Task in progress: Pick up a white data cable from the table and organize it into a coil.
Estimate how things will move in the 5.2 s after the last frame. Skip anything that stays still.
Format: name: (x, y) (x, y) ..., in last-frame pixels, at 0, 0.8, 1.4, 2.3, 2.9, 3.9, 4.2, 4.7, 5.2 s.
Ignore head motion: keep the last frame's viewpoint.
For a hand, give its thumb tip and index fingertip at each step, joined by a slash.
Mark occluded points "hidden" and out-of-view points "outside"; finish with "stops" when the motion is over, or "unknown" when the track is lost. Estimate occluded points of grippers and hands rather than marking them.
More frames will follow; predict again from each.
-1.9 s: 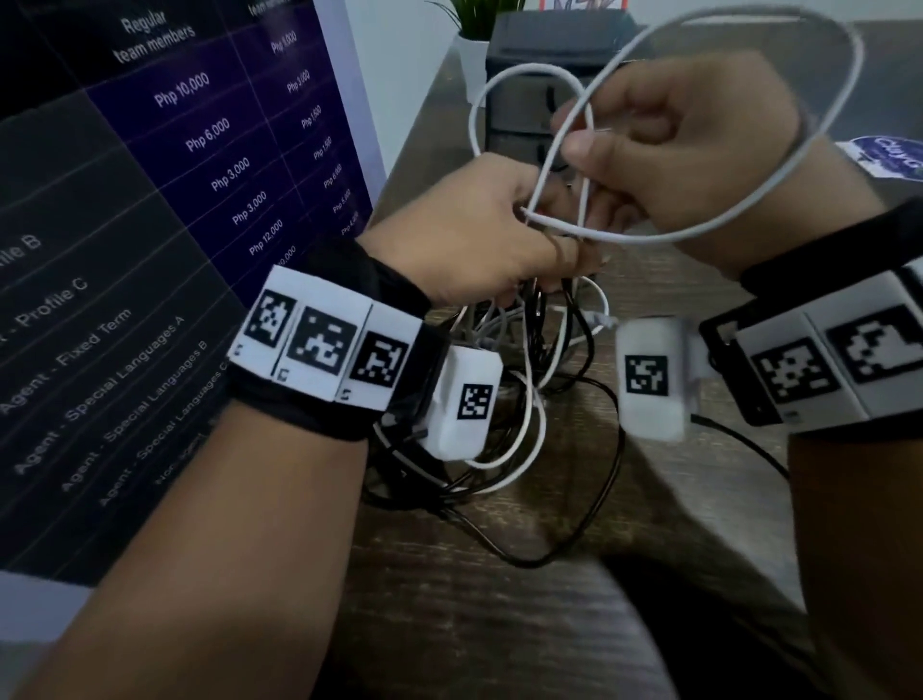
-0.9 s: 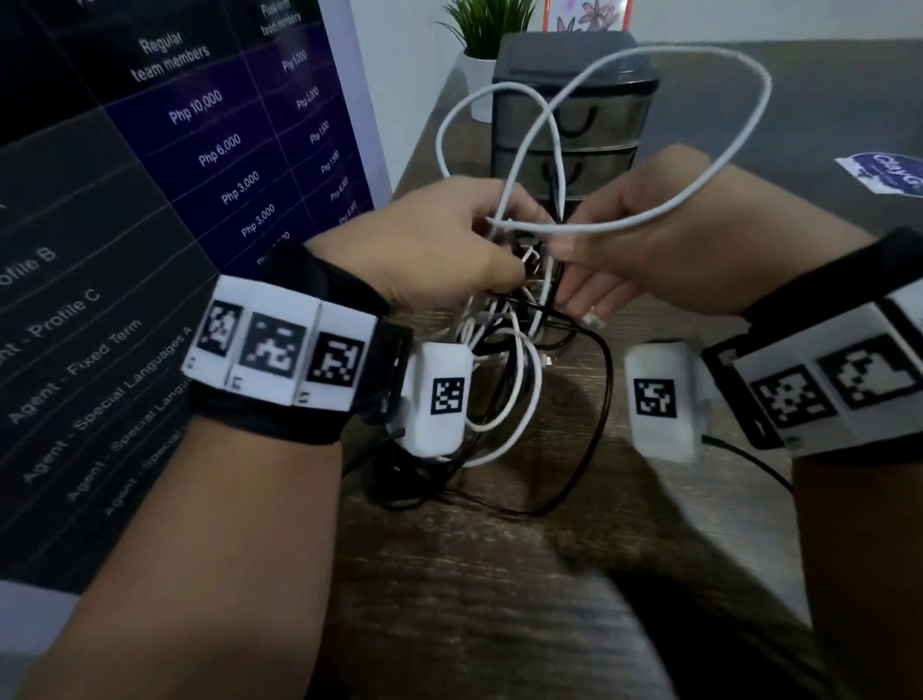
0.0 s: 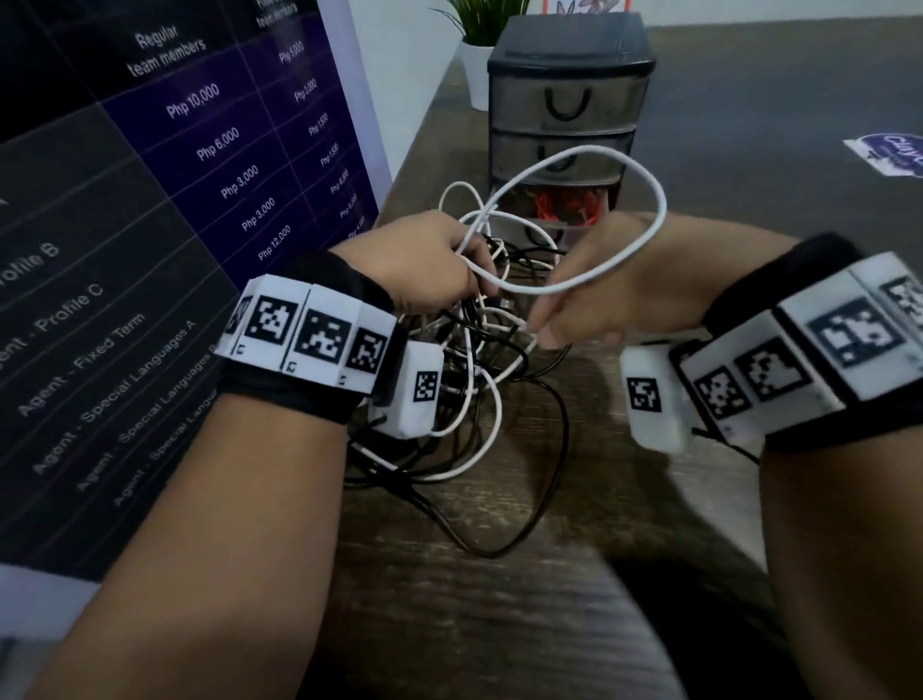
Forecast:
white data cable: (562, 286) (563, 258) (565, 245) (585, 222) (609, 252) (563, 213) (559, 212) (529, 194) (552, 207)
tangle of black and white cables: (490, 361) (503, 352) (502, 354) (510, 342) (514, 307) (495, 286) (497, 273) (481, 271) (484, 292)
left hand: (473, 275)/(502, 293) (486, 305)/(510, 277) (525, 306)/(500, 254) (592, 299)/(565, 254) (529, 312)/(526, 258) (488, 259)/(498, 218) (483, 231)/(487, 206) (429, 219)/(448, 187) (499, 224)/(486, 195)
right hand: (528, 343)/(526, 337) (531, 310)/(600, 305) (543, 299)/(566, 260) (541, 197)/(546, 201) (637, 215)/(632, 181) (569, 215)/(576, 174) (602, 231)/(609, 178) (584, 281)/(573, 286) (543, 218)/(564, 237)

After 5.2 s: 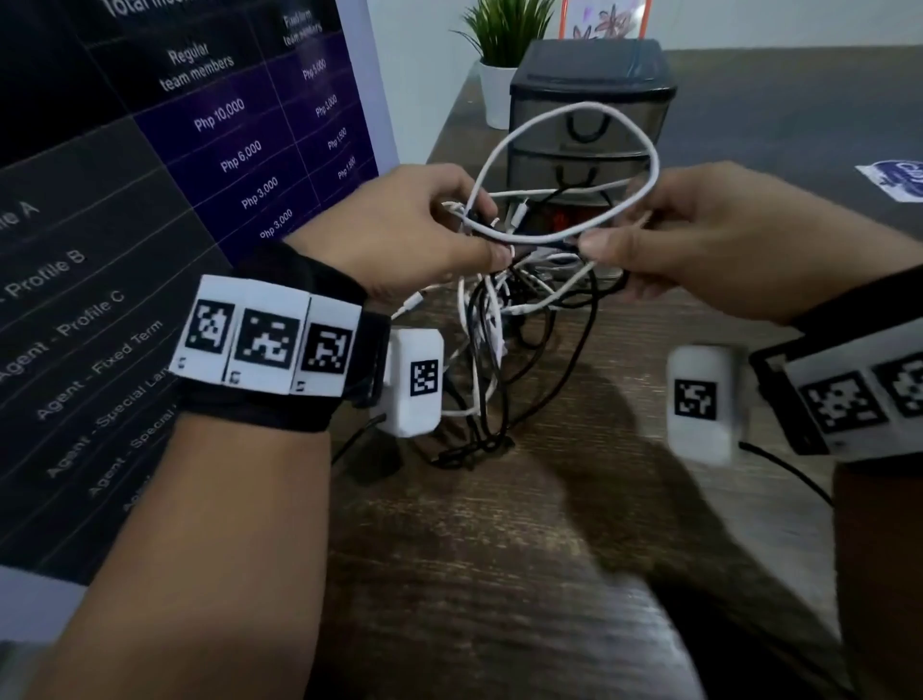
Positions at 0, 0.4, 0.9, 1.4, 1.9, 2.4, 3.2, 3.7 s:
white data cable: (577, 229) (620, 193) (634, 141) (647, 114) (690, 115) (695, 136) (677, 107) (702, 133)
tangle of black and white cables: (505, 310) (519, 306) (535, 284) (527, 274) (538, 273) (539, 293) (545, 307) (538, 302)
left hand: (523, 244)/(510, 215) (550, 244)/(551, 132) (500, 246)/(538, 169) (452, 227)/(503, 168) (457, 231)/(520, 190) (529, 261)/(514, 263) (565, 305)/(538, 281) (555, 286)/(504, 268)
right hand: (570, 241)/(587, 259) (557, 222)/(593, 228) (629, 108)/(653, 131) (705, 84)/(723, 86) (761, 119)/(819, 82) (723, 102)/(755, 66) (710, 106)/(738, 48) (738, 126)/(771, 65)

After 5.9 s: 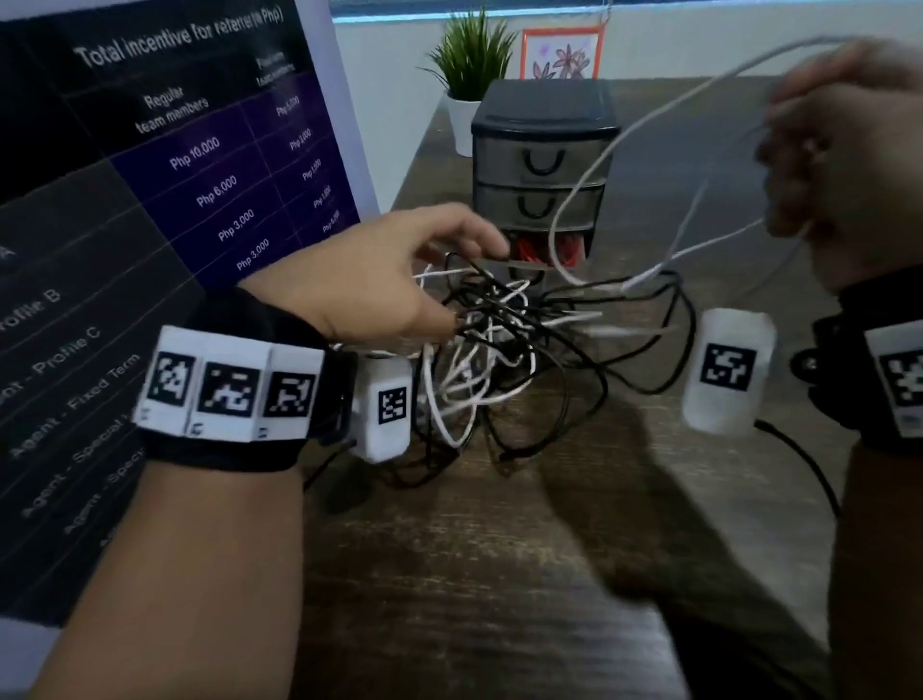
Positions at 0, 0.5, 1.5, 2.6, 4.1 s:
white data cable: (671, 108) (565, 125) (373, 249) (570, 244) (421, 189)
left hand: (458, 324)/(508, 256) (517, 189)/(538, 233) (419, 99)/(447, 179) (536, 205)/(551, 210) (471, 191)/(424, 169)
right hand: (796, 105)/(788, 107) (600, 180)/(557, 191) (570, 259)/(545, 243) (513, 210)/(479, 83) (516, 252)/(520, 254)

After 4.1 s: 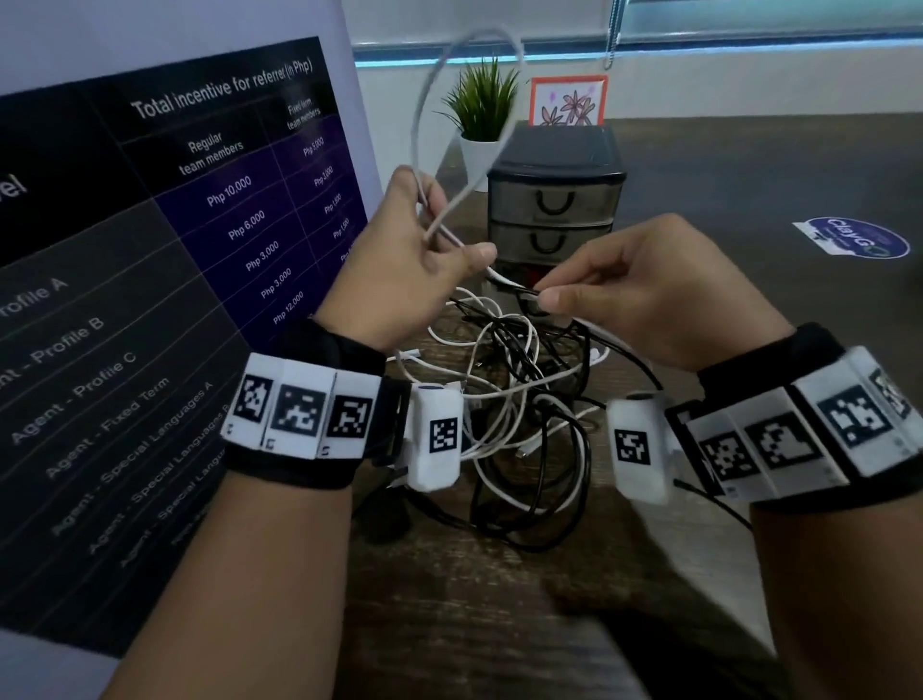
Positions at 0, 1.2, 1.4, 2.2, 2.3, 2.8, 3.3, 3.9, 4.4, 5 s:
white data cable: (447, 234) (496, 262) (511, 280) (510, 199) (521, 179) (581, 204) (538, 149) (437, 255) (504, 224) (426, 225)
left hand: (492, 236)/(451, 216) (433, 204)/(451, 224) (418, 213)/(433, 227) (530, 206)/(513, 148) (494, 215)/(504, 195) (472, 213)/(440, 270) (514, 215)/(470, 298) (338, 92)/(428, 98) (483, 143)/(504, 278) (342, 45)/(406, 120)
right hand: (535, 292)/(538, 293) (647, 165)/(627, 151) (676, 197)/(640, 177) (537, 192)/(527, 230) (594, 137)/(569, 188) (686, 205)/(673, 90) (594, 142)/(571, 145) (459, 322)/(448, 335) (496, 224)/(480, 236) (450, 304)/(460, 337)

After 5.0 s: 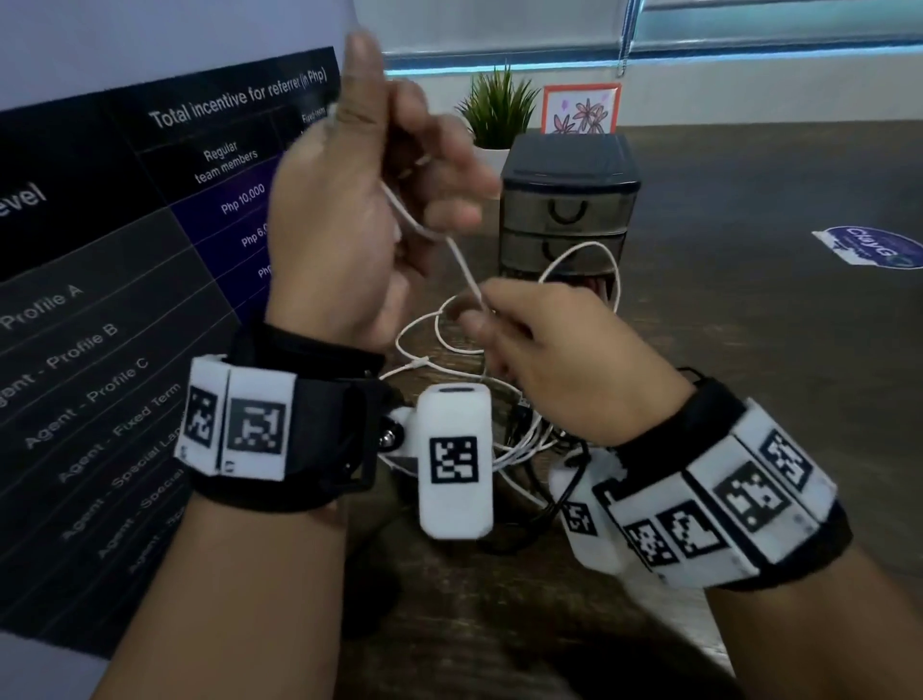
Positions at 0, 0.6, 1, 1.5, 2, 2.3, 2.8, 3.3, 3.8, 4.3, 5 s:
white data cable: (440, 237) (587, 214) (497, 157) (311, 107) (521, 206) (515, 223) (349, 74) (546, 239) (528, 317) (509, 282) (523, 264)
left hand: (358, 58)/(422, 133) (539, 159)/(502, 303) (475, 102)/(463, 221) (368, 93)/(389, 114) (489, 132)/(490, 277) (538, 133)/(498, 271) (395, 49)/(435, 157) (536, 160)/(488, 304) (544, 192)/(509, 292) (516, 191)/(488, 288) (498, 168)/(481, 250)
right hand: (463, 316)/(473, 350) (514, 214)/(569, 193) (520, 222)/(508, 186) (436, 346)/(419, 363) (520, 212)/(513, 191) (564, 157)/(532, 125) (460, 310)/(472, 347) (488, 259)/(526, 181) (505, 241)/(539, 259) (533, 245)/(500, 227) (566, 253)/(500, 228)

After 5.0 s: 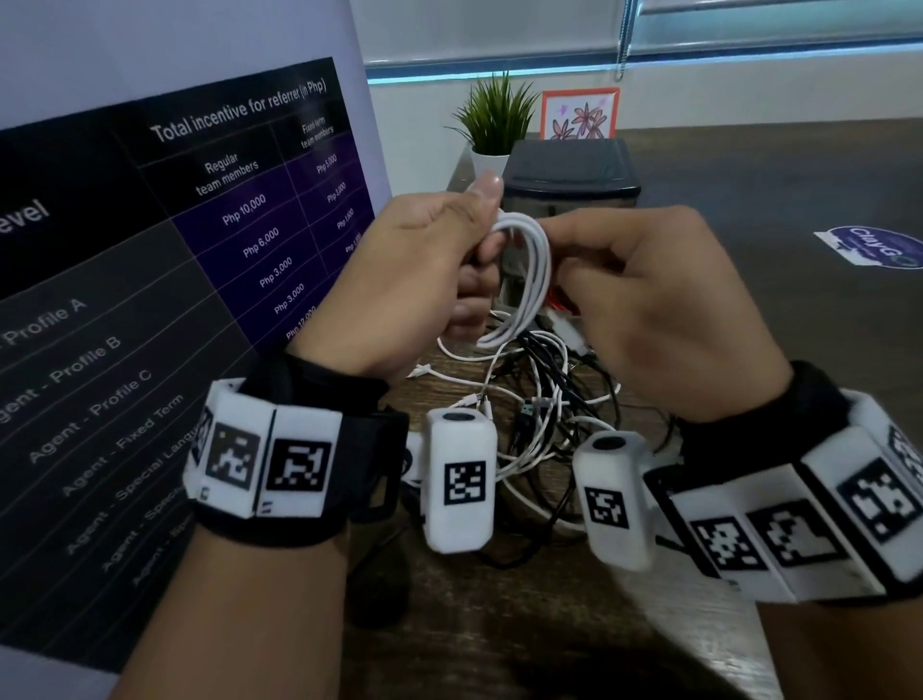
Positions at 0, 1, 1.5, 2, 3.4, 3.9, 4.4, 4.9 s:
white data cable: (522, 274) (527, 269) (519, 259) (504, 226) (518, 236) (567, 243) (545, 266) (505, 259)
left hand: (495, 179)/(480, 261) (503, 178)/(494, 272) (504, 190)/(494, 270) (442, 121)/(451, 212) (460, 136)/(482, 220) (548, 182)/(544, 268) (504, 183)/(524, 253) (460, 179)/(485, 235)
right hand: (566, 262)/(499, 238) (480, 297)/(529, 220) (534, 276)/(517, 229) (537, 218)/(543, 193) (519, 259)/(519, 192) (534, 281)/(536, 276) (516, 298)/(540, 249) (509, 335)/(535, 222)

